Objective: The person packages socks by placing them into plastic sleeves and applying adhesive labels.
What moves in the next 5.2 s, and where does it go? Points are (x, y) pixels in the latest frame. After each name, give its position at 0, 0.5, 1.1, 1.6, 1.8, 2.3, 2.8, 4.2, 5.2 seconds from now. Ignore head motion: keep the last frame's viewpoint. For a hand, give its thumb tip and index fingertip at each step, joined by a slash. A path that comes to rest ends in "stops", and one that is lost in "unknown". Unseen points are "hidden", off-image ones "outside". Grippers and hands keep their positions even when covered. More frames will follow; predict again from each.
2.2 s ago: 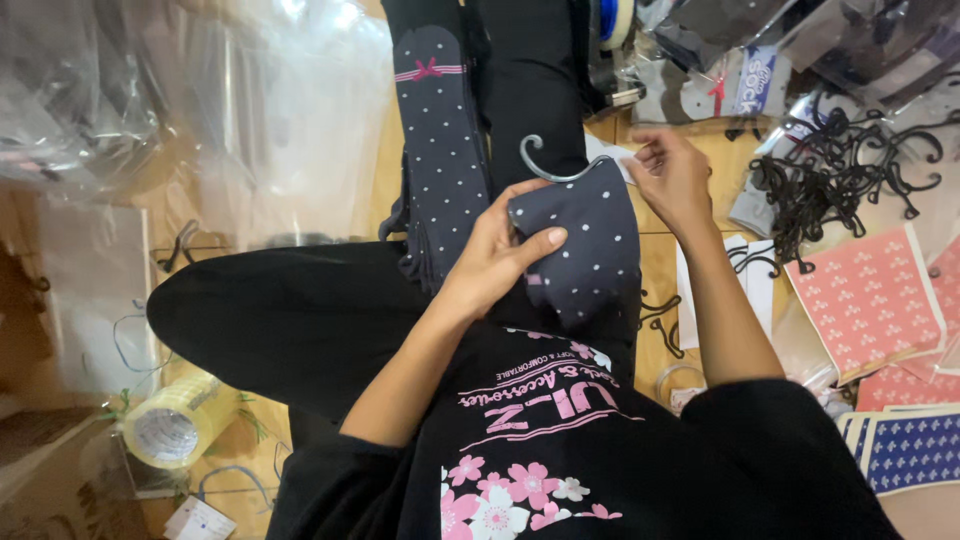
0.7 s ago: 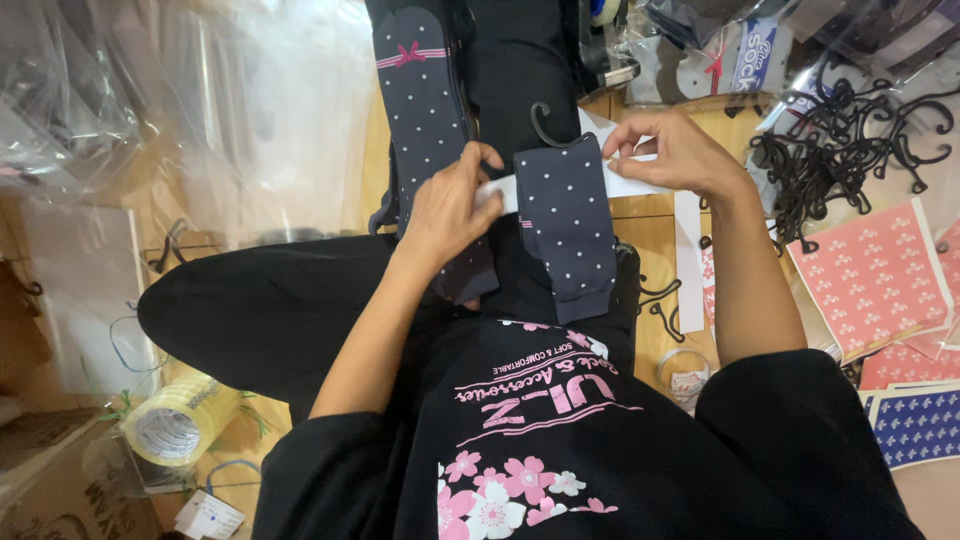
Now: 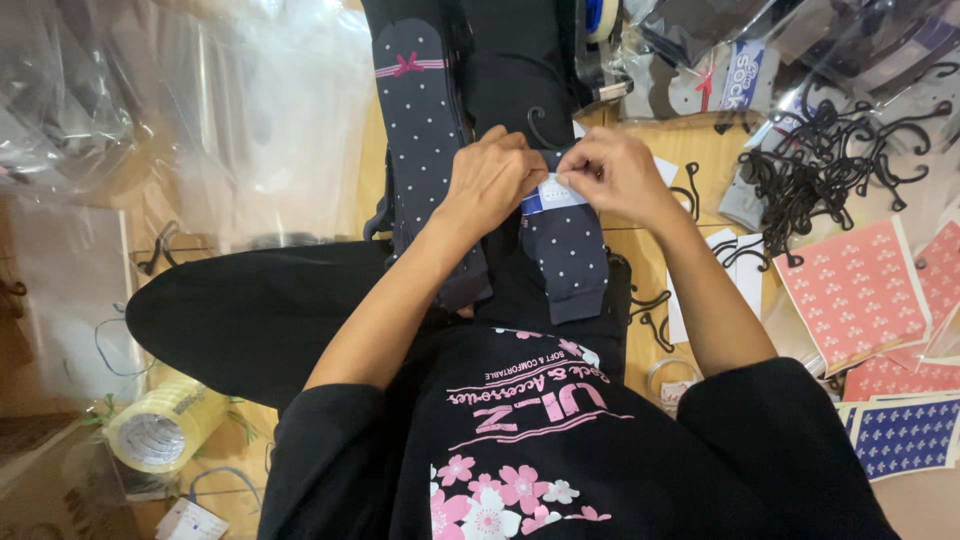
gray polka-dot sock pair: (566, 240) (575, 229) (581, 228) (549, 197) (558, 186) (565, 199) (557, 197) (496, 205) (570, 198)
blue and white sock label: (555, 195) (565, 187) (556, 189) (543, 197) (554, 193) (564, 206) (558, 206) (494, 182) (557, 154)
clear plastic sleeve: hidden hidden hidden hidden (271, 119) (271, 119) (269, 103) (449, 171) (506, 48)
black plastic hook: (540, 126) (536, 126) (531, 129) (512, 139) (522, 133) (522, 143) (520, 145) (486, 67) (512, 96)
left hand: (546, 174)/(533, 177) (543, 171)/(534, 177) (547, 172)/(533, 178) (301, 178)/(231, 203) (291, 175)/(268, 172) (297, 160)/(288, 148) (275, 148)/(268, 140) (414, 195)/(434, 204) (541, 138)/(481, 75)
right hand: (566, 173)/(563, 164) (603, 107)/(604, 113) (545, 196)/(581, 185) (515, 219)/(569, 173) (539, 206)/(572, 167) (553, 216)/(571, 176) (550, 218)/(566, 175) (518, 169)/(520, 216) (584, 186)/(580, 195)

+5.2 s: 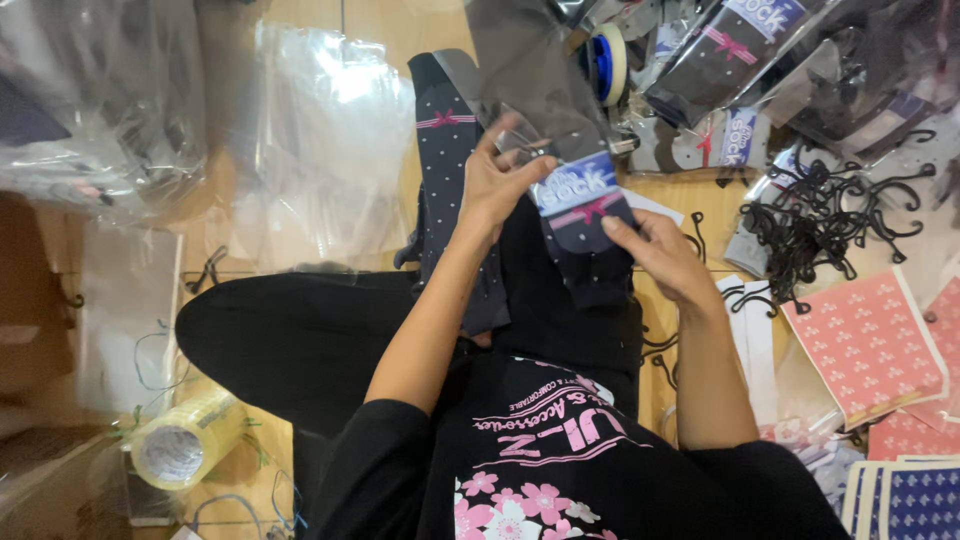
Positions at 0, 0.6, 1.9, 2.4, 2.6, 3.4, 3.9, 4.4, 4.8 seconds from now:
gray polka-dot sock pair: (585, 225) (579, 193) (588, 293) (528, 190) (509, 187) (559, 282) (533, 130) (552, 142) (572, 164)
blue and white sock label: (574, 185) (572, 155) (583, 289) (488, 174) (466, 171) (538, 346) (531, 93) (557, 103) (582, 130)
clear plastic sleeve: (533, 98) (564, 125) (588, 299) (515, 175) (499, 176) (565, 243) (533, 138) (552, 150) (572, 176)
black plastic hook: (537, 135) (557, 103) (590, 232) (400, 133) (386, 136) (475, 81) (526, 50) (563, 61) hidden
left hand: (560, 171)/(510, 121) (586, 230)/(579, 214) (591, 250)/(583, 229) (413, 138)/(410, 137) (385, 136)/(385, 137) (561, 226)/(553, 190) (521, 197)/(521, 203) (530, 201)/(519, 216) (547, 218)/(531, 232)
right hand: (598, 211)/(594, 222) (591, 226)/(631, 183) (590, 237)/(606, 234) (636, 190)/(628, 190) (646, 187)/(636, 194) (650, 189)/(641, 165) (577, 196)/(579, 203) (611, 171)/(616, 182) (558, 228)/(585, 214)

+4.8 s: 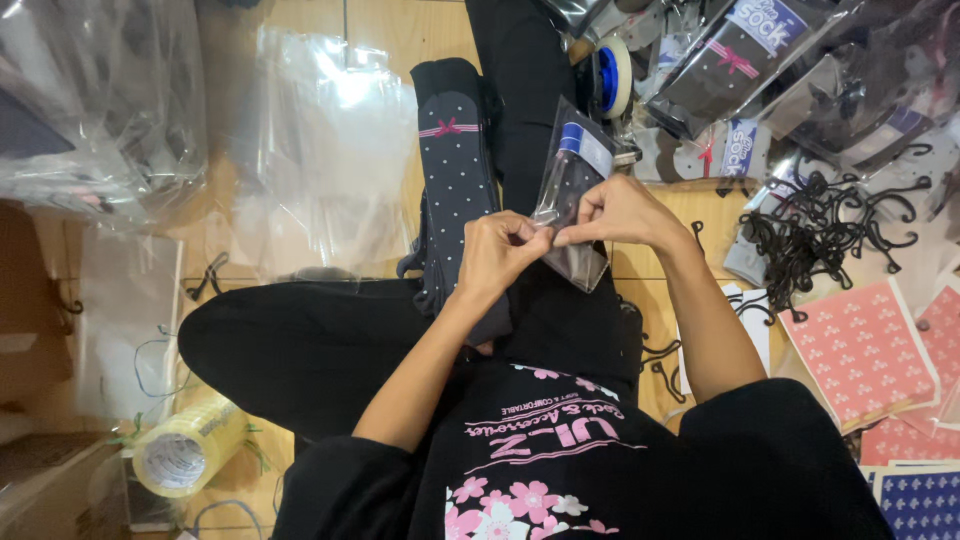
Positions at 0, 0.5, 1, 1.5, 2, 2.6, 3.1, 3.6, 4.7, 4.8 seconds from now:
gray polka-dot sock pair: (576, 180) (656, 148) hidden hidden hidden hidden hidden hidden hidden hidden
gray polka-dot sock pair: (458, 180) (458, 180) (456, 197) (472, 191) (491, 196) (473, 268) (483, 272) (491, 271) (575, 284) (575, 287)
blue and white sock label: hidden hidden hidden hidden (635, 218) (635, 218) (635, 218) (635, 218) (620, 210) (662, 196)
clear plastic sleeve: (576, 192) (656, 148) hidden hidden hidden hidden hidden hidden hidden hidden
black plastic hook: hidden hidden hidden hidden hidden hidden (484, 204) (477, 219) (555, 199) (555, 201)
left hand: (551, 234)/(535, 247) (550, 212)/(556, 164) (476, 199)/(474, 178) (485, 223)/(482, 192) (436, 200)/(463, 206) (467, 217)/(462, 224) (482, 235)/(472, 255) (484, 229)/(487, 259) (551, 234)/(543, 221) (553, 238)/(547, 221)
right hand: (562, 242)/(588, 229) (726, 172)/(721, 121) (465, 86)/(450, 65) (513, 85)/(506, 74) (534, 216)/(537, 210) (685, 213)/(698, 203) (490, 210)/(475, 209) (500, 234)/(483, 194) (643, 218)/(642, 217) (675, 195)/(680, 198)

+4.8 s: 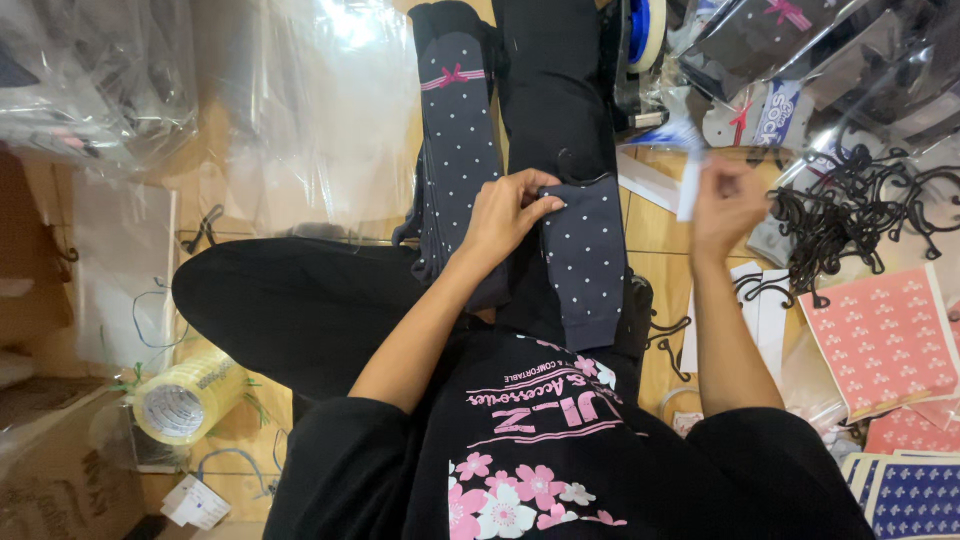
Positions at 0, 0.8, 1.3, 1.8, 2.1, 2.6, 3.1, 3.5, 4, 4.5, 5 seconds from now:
gray polka-dot sock pair: (583, 258) (593, 258) (596, 257) (595, 255) (601, 257) (605, 252) (622, 210) (527, 199) (605, 262) (612, 234) (588, 224)
blue and white sock label: (687, 162) (592, 223) (596, 215) (594, 216) (597, 216) (596, 215) (620, 197) (520, 180) (602, 257) (605, 212) (586, 186)
clear plastic sleeve: hidden hidden hidden hidden hidden (305, 135) (308, 136) (463, 150) (453, 182) (574, 126) (549, 86)
black plastic hook: (569, 164) (586, 154) (584, 155) (580, 155) (586, 153) (581, 156) (568, 121) (553, 80) (558, 171) (587, 129) (568, 118)
left hand: (563, 204)/(558, 185) (577, 210)/(580, 207) (583, 197)/(569, 202) (580, 197)/(570, 201) (584, 194)/(570, 198) (472, 170)/(453, 150) (268, 167)/(265, 161) (458, 199)/(431, 152) (413, 170)/(439, 202) (586, 194)/(581, 148) (578, 173)/(567, 153)
right hand: (702, 161)/(708, 165) (620, 211)/(618, 204) (621, 163)/(625, 152) (642, 142)/(641, 149) (610, 195)/(613, 196) (633, 214)/(654, 199) (615, 203)/(633, 172) (524, 228)/(518, 189) (628, 218)/(620, 150) (627, 201)/(622, 201) (596, 254)/(619, 204)

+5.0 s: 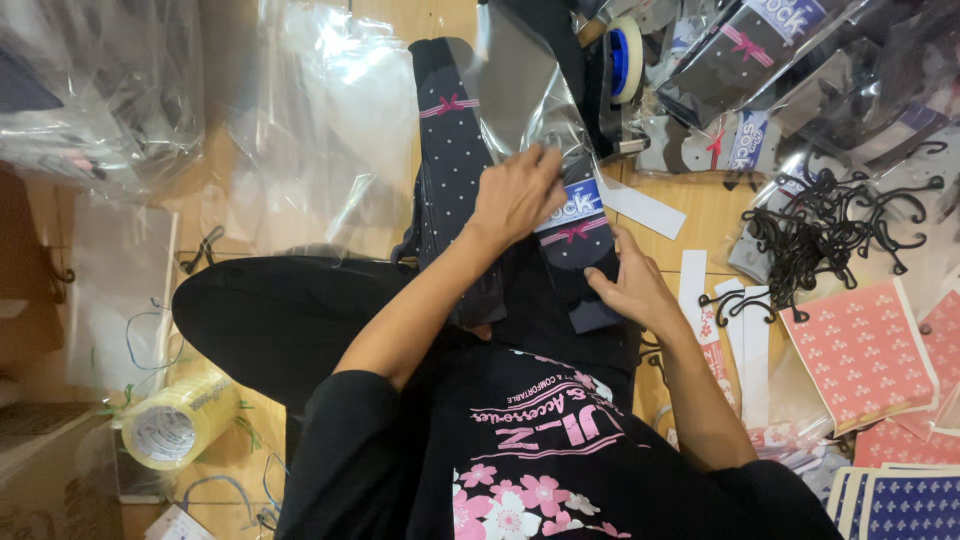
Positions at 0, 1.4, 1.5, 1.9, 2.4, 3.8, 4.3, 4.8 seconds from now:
gray polka-dot sock pair: (576, 240) (575, 278) (596, 299) (587, 299) (580, 292) (595, 250) (578, 118) (558, 122)
blue and white sock label: (573, 204) (572, 265) (604, 265) (584, 291) (575, 292) (521, 297) (578, 63) (561, 96)
clear plastic sleeve: (537, 112) (572, 271) (590, 295) (590, 306) (583, 300) (626, 234) (575, 123) (556, 138)
black plastic hook: (555, 143) (558, 204) (562, 207) (575, 219) (580, 229) hidden hidden hidden
left hand: (565, 191)/(555, 174) (621, 356)/(616, 351) (602, 276)/(601, 255) (578, 245)/(564, 225) (581, 247)/(569, 232) (595, 250)/(565, 166) (555, 195)/(563, 190) (529, 189)/(518, 205)
right hand: (584, 266)/(604, 220) (583, 185)/(583, 172) (590, 188)/(589, 181) (574, 210)/(587, 207) (595, 193)/(610, 203) (754, 157)/(680, 181) (631, 193)/(636, 196) (627, 135)/(631, 150)

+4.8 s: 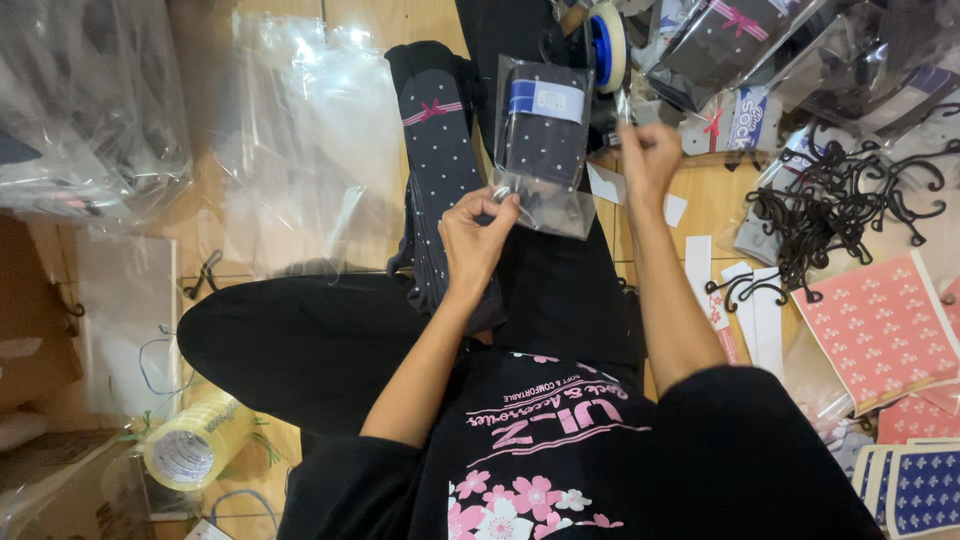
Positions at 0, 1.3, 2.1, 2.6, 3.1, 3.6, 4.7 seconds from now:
gray polka-dot sock pair: (545, 127) (716, 0) hidden hidden hidden hidden hidden
gray polka-dot sock pair: (444, 165) (444, 165) (473, 250) (473, 253) (478, 256) (478, 260) (485, 252)
blue and white sock label: (546, 100) outside hidden hidden hidden hidden hidden
clear plastic sleeve: (543, 147) (716, 0) hidden hidden hidden hidden hidden
black plastic hook: hidden hidden hidden (736, 290) (730, 286) (660, 246) (485, 206)
left hand: (519, 200)/(509, 217) (460, 202)/(468, 164) (463, 221)/(456, 212) (457, 225)/(449, 213) (458, 210)/(461, 207) (467, 216)/(469, 222) (472, 224)/(478, 216)
right hand: (619, 131)/(625, 145) outside (545, 276)/(535, 261) (786, 213)/(789, 210) (723, 286)/(750, 287) (674, 206)/(671, 205) (497, 222)/(482, 171)

